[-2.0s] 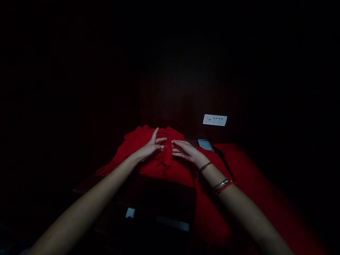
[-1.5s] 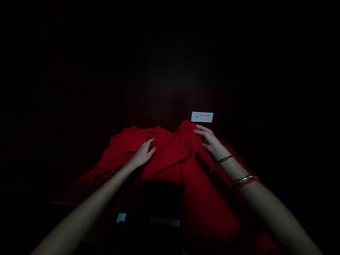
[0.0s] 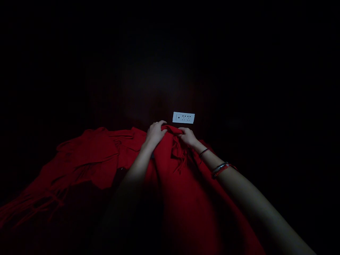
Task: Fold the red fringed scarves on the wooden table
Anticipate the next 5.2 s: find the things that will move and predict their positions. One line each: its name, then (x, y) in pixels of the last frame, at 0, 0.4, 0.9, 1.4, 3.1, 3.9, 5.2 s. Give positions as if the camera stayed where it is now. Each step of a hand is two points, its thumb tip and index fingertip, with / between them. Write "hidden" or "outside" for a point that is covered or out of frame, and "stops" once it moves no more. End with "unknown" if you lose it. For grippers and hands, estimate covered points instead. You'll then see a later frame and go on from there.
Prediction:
red fringed scarf: (175, 170) (174, 174) (176, 181) (174, 187) (170, 188) (163, 189) (164, 186)
left hand: (166, 129)/(167, 124) (172, 144)/(174, 141) (173, 153)/(178, 151) (161, 166)/(164, 160) unknown
right hand: (177, 135)/(173, 134) (174, 144)/(171, 142) (182, 155)/(180, 149) (181, 181)/(174, 165) (223, 180)/(207, 163) (182, 179)/(184, 185) (184, 178)/(182, 171)

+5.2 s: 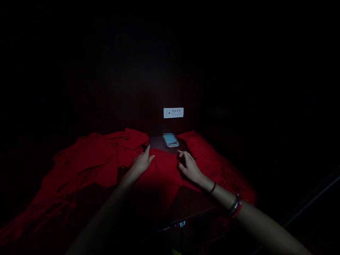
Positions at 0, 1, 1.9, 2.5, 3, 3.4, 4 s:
left hand: (153, 155)/(150, 146) (166, 159)/(158, 152) (154, 162)/(156, 150) (155, 161)/(156, 151) (153, 160)/(157, 149) (158, 158)/(164, 153) (154, 161)/(158, 161)
right hand: (181, 164)/(179, 158) (178, 161)/(173, 157) (169, 165)/(166, 162) (165, 162)/(163, 163) (164, 161)/(163, 163) (191, 156)/(190, 156) (190, 162)/(188, 158)

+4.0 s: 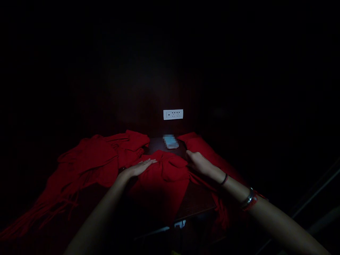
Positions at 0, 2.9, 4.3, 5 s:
red fringed scarf: (166, 174) (170, 166) (169, 166) (161, 166)
left hand: (153, 161)/(157, 162) (160, 166)/(161, 159) unknown
right hand: (188, 163)/(186, 159) (216, 171)/(211, 164) (213, 164)/(206, 162) (178, 174)/(175, 160)

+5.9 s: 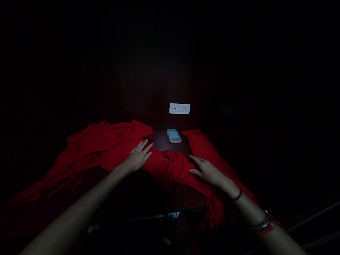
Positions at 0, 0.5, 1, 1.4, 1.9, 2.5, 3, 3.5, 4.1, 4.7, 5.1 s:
red fringed scarf: (165, 166) (174, 168) (171, 165) (173, 168) (175, 171) (173, 175) (177, 164) (174, 166) (168, 166) (170, 163) (169, 167)
left hand: (148, 155)/(150, 146) (172, 153)/(168, 153) (161, 148)/(162, 146) (165, 157)/(166, 148) (165, 165)/(168, 153) (159, 178)/(166, 159) (165, 165)/(165, 149) (169, 162)/(166, 147) (163, 171)/(162, 153) unknown
right hand: (191, 170)/(189, 157) (199, 158)/(199, 160) (205, 159)/(206, 162) (195, 176)/(194, 171) (209, 167)/(203, 167) (186, 183)/(184, 163) (195, 157)/(189, 149) (184, 175)/(179, 168) (173, 168)/(167, 163) (175, 174)/(171, 166) (178, 184)/(175, 166)

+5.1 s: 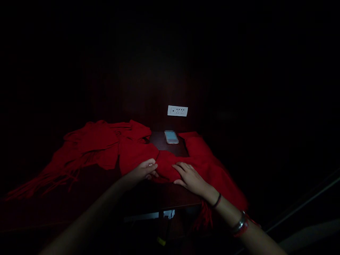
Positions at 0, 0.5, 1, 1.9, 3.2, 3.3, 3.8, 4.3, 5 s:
red fringed scarf: (167, 166) (165, 168) (165, 169) (175, 169) (165, 166) (161, 165) (160, 169) (166, 169) (169, 172)
left hand: (159, 165)/(156, 169) (150, 171)/(143, 175) (146, 167)/(142, 166) (162, 163)/(160, 152) (149, 150)/(152, 143) (144, 148)/(145, 144) (145, 155)/(145, 157) (158, 159)/(159, 154) (156, 164)/(160, 156)
right hand: (174, 182)/(172, 166) (176, 179)/(174, 166) (180, 181)/(182, 162) (199, 170)/(193, 165) (186, 161)/(183, 157) (170, 166)/(168, 158) (179, 169)/(174, 164) (199, 179)/(193, 179) (193, 196)/(189, 188)

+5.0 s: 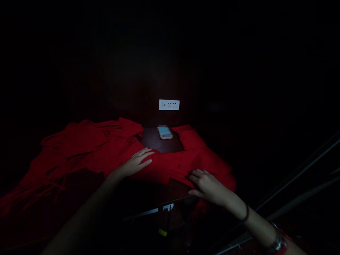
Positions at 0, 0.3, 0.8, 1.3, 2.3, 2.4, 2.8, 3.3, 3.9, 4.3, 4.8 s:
red fringed scarf: (165, 167) (164, 167) (163, 167) (163, 166) (163, 162) (163, 161) (161, 161) (159, 162) (159, 165) (160, 165) (162, 162)
left hand: (151, 161)/(154, 152) (152, 166)/(154, 154) (148, 161)/(150, 151) (146, 153)/(149, 148) (152, 143)/(152, 145) (149, 151)/(147, 146) (141, 163)/(141, 149) (143, 174)/(145, 153) (144, 156)/(143, 146) (153, 169)/(152, 156) (177, 170)/(178, 168)
right hand: (190, 188)/(187, 180) (207, 167)/(199, 166) (210, 162)/(207, 164) (213, 169)/(203, 172) (178, 147)/(175, 144) (180, 148)/(178, 144) (176, 171)/(176, 160) (172, 178)/(169, 159) (174, 161)/(170, 153) (171, 176)/(170, 158) (200, 165)/(195, 164)

